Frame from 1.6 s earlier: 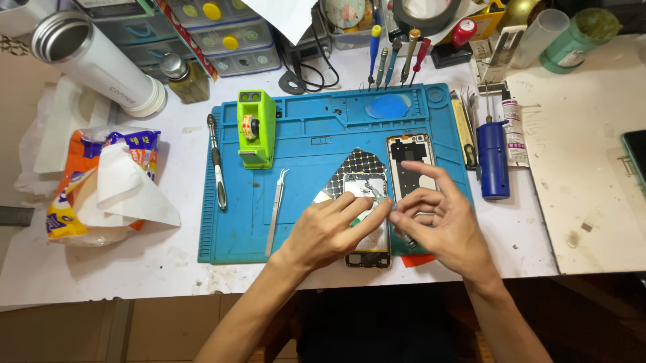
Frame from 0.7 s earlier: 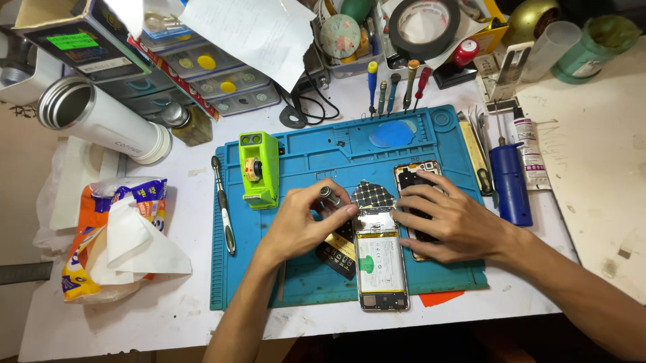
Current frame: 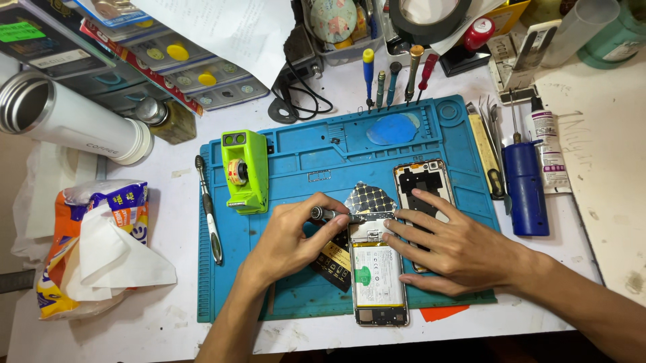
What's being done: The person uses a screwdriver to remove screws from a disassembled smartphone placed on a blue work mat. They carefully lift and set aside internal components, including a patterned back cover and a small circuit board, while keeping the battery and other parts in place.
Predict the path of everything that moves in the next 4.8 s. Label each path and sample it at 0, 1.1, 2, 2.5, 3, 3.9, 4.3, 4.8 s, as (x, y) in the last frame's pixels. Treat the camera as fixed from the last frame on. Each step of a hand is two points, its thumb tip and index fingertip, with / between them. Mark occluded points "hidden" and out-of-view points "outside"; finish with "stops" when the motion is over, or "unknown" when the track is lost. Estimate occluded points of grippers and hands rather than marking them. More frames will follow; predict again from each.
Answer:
left hand: (345, 216)/(348, 210) (382, 198)/(380, 204) (377, 194)/(375, 202) (375, 209)/(375, 208) (374, 210)/(378, 201) (347, 221)/(355, 218) (350, 213)/(360, 211) (356, 214)/(379, 201)
right hand: (399, 279)/(388, 244) (398, 288)/(392, 254) (402, 297)/(393, 258) stops

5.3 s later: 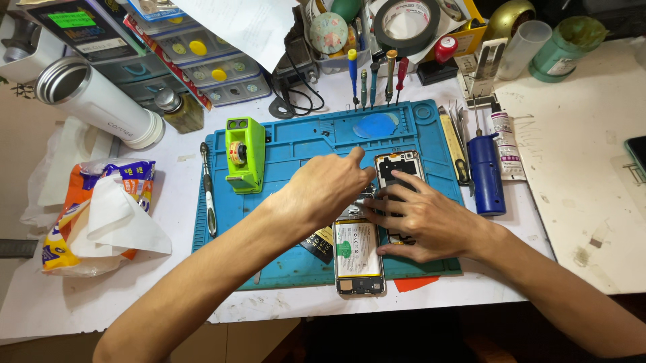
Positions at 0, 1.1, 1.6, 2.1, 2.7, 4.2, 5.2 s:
silver precision screwdriver: hidden (337, 200) (340, 200) (339, 205) (339, 209) (302, 207) hidden
left hand: (337, 178)/(359, 174) (334, 204)/(333, 199) (339, 208)/(337, 199) (342, 211)/(339, 204) (344, 212)/(341, 205) (310, 207)/(313, 211) (315, 206)/(326, 214)
right hand: (376, 253)/(370, 223) (371, 207)/(367, 202) (374, 205)/(370, 205) (368, 211)/(366, 206) (368, 212)/(363, 211) (371, 236)/(372, 201) (372, 236)/(372, 200)

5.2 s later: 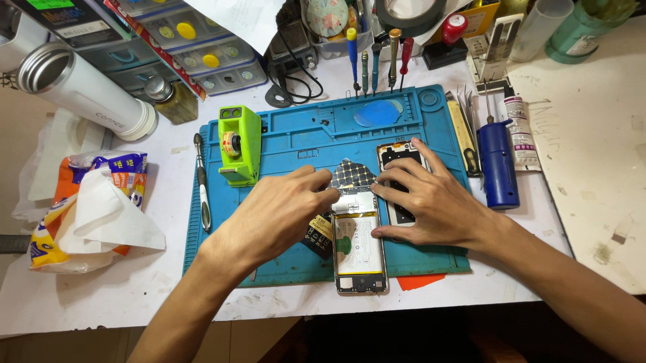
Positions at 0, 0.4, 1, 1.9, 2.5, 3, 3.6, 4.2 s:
left hand: (312, 200)/(324, 209) (299, 202)/(324, 207) (297, 207)/(323, 209) (296, 207)/(320, 208) (296, 211)/(321, 209) (315, 208)/(331, 210) (306, 209)/(328, 201) (305, 212)/(334, 198)

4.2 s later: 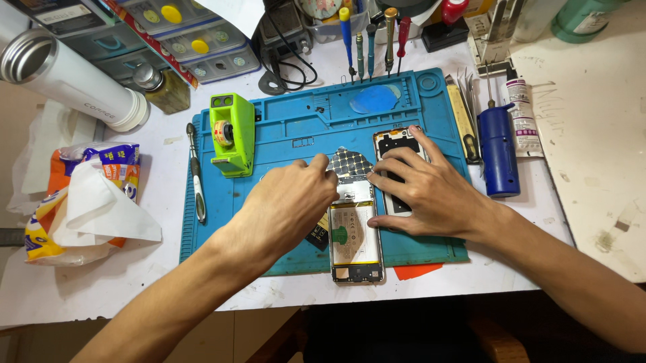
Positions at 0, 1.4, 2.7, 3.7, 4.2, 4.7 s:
silver precision screwdriver: hidden hidden (309, 202) (323, 197) stops
left hand: (299, 201)/(329, 186) (293, 203)/(326, 188) (307, 200)/(302, 204) (324, 193)/(310, 202) stops

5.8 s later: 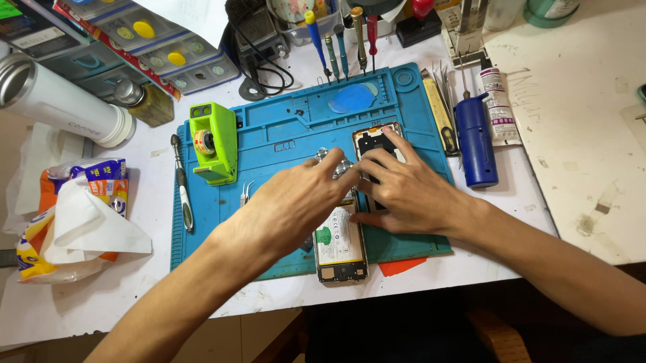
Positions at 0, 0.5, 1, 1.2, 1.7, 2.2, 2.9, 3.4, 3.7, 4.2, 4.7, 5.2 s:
silver precision screwdriver: hidden (342, 172) (335, 164) hidden hidden hidden (292, 194) (295, 193) (306, 188) (332, 174) hidden hidden
left hand: (307, 193)/(333, 188) (310, 192)/(337, 183) (306, 189)/(333, 177) (310, 188)/(341, 176) (305, 193)/(333, 180) (298, 196)/(325, 172) (299, 200)/(296, 192) (299, 193)/(299, 194) (312, 192)/(311, 192) (331, 193)/(336, 196) (340, 180)/(359, 185) (336, 190)/(366, 175)
right hand: (372, 213)/(357, 188) (380, 209)/(359, 187) (364, 211)/(359, 188) (361, 213)/(362, 188) (361, 213)/(355, 185) (356, 216)/(352, 182) (351, 196)/(351, 179) (349, 222)/(350, 179) (350, 225)/(350, 179) (364, 218)/(350, 179) (357, 224)/(372, 187) (359, 223)/(377, 188)

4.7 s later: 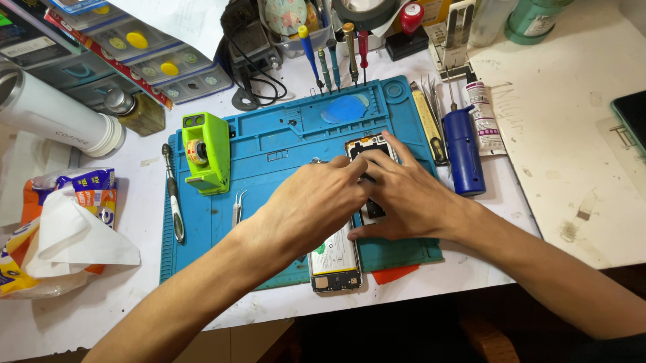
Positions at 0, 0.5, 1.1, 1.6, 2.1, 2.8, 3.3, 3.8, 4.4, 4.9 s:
silver precision screwdriver: hidden hidden hidden hidden hidden (305, 195) (307, 204) (309, 207) (261, 188) (265, 191)
left hand: (334, 191)/(353, 196) (330, 200)/(360, 186) (321, 200)/(351, 186) (321, 203)/(357, 184) (324, 198)/(353, 185) (309, 197)/(305, 194) (310, 210)/(306, 204) (315, 212)/(310, 207) (263, 182)/(260, 188) (265, 187)/(264, 194)
right hand: (351, 234)/(365, 197) (353, 233)/(370, 198) (359, 222)/(376, 199) (354, 234)/(367, 196) (369, 225)/(376, 201) (353, 212)/(355, 194) (351, 202)/(351, 201) (346, 203)/(342, 203) (345, 213)/(340, 183) (346, 213)/(341, 183)

